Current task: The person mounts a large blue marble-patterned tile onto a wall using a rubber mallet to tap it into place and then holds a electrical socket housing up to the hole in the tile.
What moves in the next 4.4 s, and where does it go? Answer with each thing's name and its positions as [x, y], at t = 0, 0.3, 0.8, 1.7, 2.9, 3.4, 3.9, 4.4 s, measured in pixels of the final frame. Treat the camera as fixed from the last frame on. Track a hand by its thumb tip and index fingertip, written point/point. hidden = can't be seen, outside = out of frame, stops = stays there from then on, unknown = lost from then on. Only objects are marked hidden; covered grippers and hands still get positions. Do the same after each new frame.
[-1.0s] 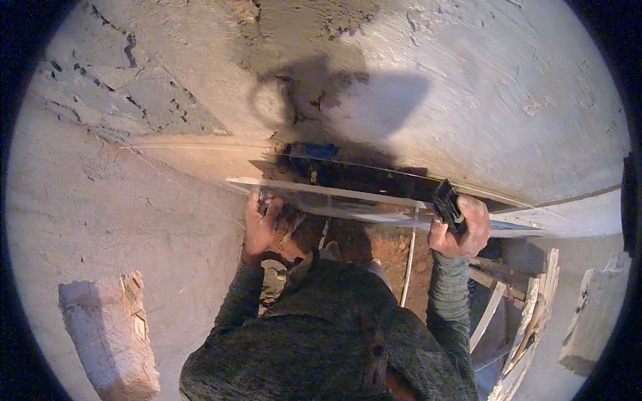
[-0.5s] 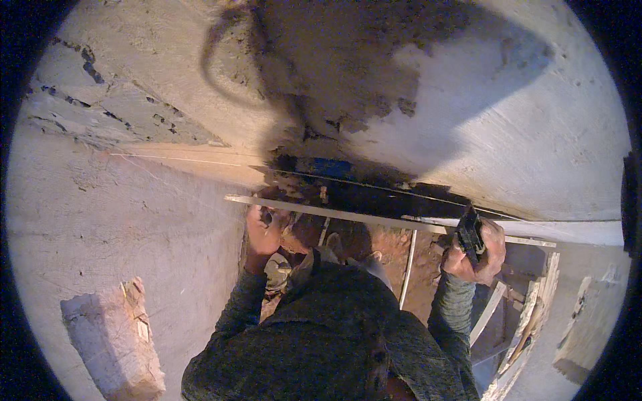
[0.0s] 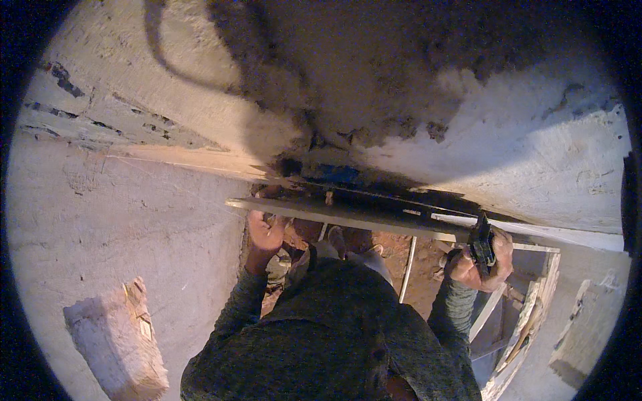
black plastic electrical socket housing: [483, 244] [483, 242] [484, 240] [485, 240] [472, 244] [470, 244] [477, 245] [499, 261]
left hand: [286, 211]/[277, 193] [285, 212]/[279, 194] [287, 209]/[280, 190] [287, 205]/[269, 182] [282, 208]/[264, 191] [267, 223]/[221, 206] [472, 286]/[492, 228] [484, 280]/[523, 244]
right hand: [466, 255]/[500, 237] [468, 251]/[499, 237] [467, 249]/[499, 234] [468, 248]/[500, 232] [462, 253]/[486, 238] [463, 252]/[486, 244] [452, 252]/[483, 236] [490, 279]/[517, 254]

